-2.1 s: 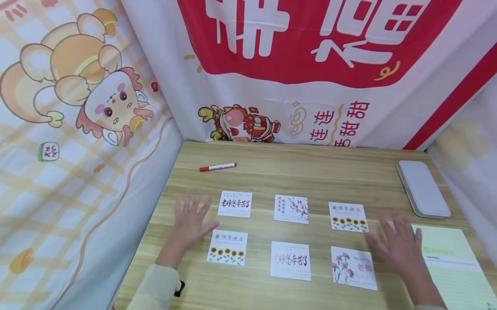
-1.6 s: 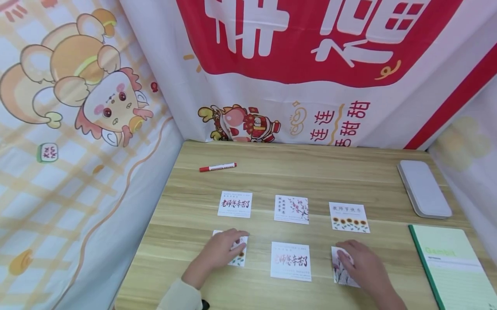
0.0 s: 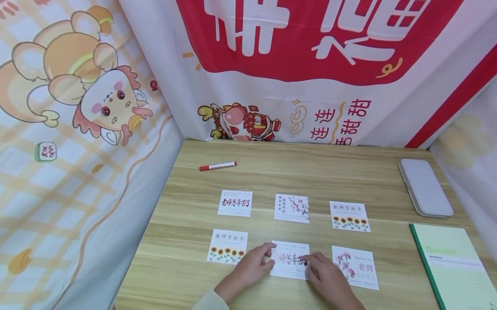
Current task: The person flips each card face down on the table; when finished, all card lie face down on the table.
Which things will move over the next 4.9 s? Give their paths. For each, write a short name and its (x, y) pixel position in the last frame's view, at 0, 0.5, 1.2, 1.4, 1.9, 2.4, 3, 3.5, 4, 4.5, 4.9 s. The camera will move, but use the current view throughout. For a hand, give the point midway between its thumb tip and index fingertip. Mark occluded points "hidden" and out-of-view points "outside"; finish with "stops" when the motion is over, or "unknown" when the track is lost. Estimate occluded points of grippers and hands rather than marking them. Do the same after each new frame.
white card with red calligraphy: (290, 259) (290, 259) (295, 256) (296, 255) (295, 254) (295, 255) (296, 256) (295, 251) (296, 248) (298, 246) (298, 244)
left hand: (271, 252) (271, 252) (282, 247) (285, 245) (289, 244) (292, 249) (295, 252) (288, 250) (279, 245) (274, 241) (271, 238)
right hand: (299, 263) (299, 263) (298, 250) (297, 249) (296, 244) (294, 243) (297, 248) (303, 246) (310, 245) (315, 245) (317, 244)

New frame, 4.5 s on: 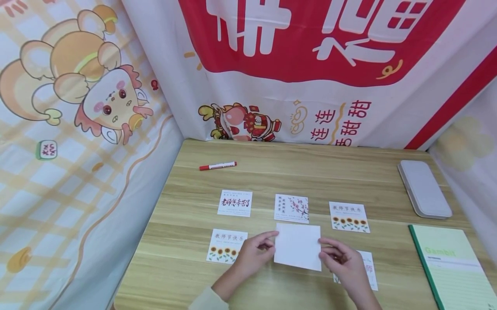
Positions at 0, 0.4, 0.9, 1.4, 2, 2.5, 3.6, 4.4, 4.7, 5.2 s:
white card with red calligraphy: (297, 246) (298, 244) (297, 245) (294, 250) (291, 257) stops
left hand: (274, 241) (271, 238) (270, 239) (270, 244) (269, 252) (269, 254) (268, 249) (270, 211) (272, 207) (274, 208)
right hand: (315, 246) (317, 244) (316, 244) (311, 250) (304, 258) (304, 258) (304, 252) (306, 214) (304, 211) (301, 210)

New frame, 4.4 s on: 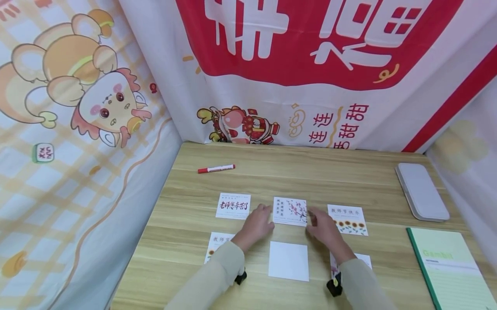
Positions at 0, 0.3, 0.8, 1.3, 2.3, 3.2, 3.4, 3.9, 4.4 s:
left hand: (269, 214) (270, 210) (272, 211) (273, 208) (282, 193) (294, 202) (288, 207) (278, 208) (275, 207)
right hand: (304, 217) (302, 214) (300, 213) (299, 213) (297, 198) (299, 196) (304, 196) (311, 205) (308, 209)

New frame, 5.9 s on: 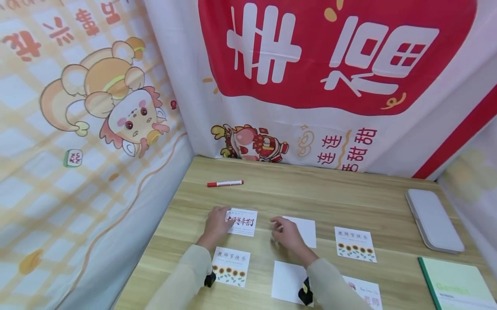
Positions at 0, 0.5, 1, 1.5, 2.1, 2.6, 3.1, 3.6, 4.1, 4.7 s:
white card with red calligraphy: (240, 221) (240, 221) (240, 222) (240, 221) (244, 215) (251, 219) (254, 221) (254, 217) (252, 218) (248, 222)
left hand: (229, 214) (225, 215) (226, 217) (227, 213) (234, 200) (244, 201) (251, 211) (240, 217) (235, 215) (229, 217)
right hand: (269, 226) (253, 224) (246, 228) (246, 228) (248, 217) (258, 206) (257, 206) (263, 207) (263, 214) (260, 225)

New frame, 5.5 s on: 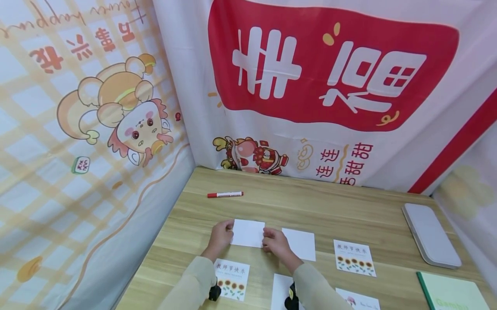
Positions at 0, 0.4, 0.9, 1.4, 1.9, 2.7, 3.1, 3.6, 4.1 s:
white card with sunflowers: (229, 280) (229, 280) (229, 280) (233, 281) (237, 283) (238, 276) (254, 281) (254, 280) (254, 272)
left hand: (228, 227) (228, 227) (213, 252) (218, 264) (224, 264) (228, 250) (248, 266) (244, 273) unknown
right hand: (260, 235) (258, 239) (250, 275) (245, 281) (247, 280) (247, 269) (251, 266) (258, 268) (263, 271)

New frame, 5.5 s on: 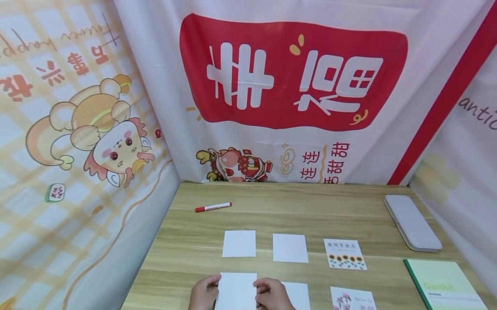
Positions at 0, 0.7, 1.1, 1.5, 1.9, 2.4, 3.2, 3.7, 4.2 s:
white card with sunflowers: (345, 254) (345, 254) (345, 254) (345, 254) (345, 254) (344, 252) (345, 249) (337, 237) (338, 239)
left hand: (215, 282) (215, 282) (215, 282) (227, 268) (277, 248) (319, 240) (324, 239) (321, 228) (330, 231)
right hand: (251, 293) (250, 294) (251, 291) (275, 272) (331, 253) (355, 249) (351, 244) (338, 232) (333, 229)

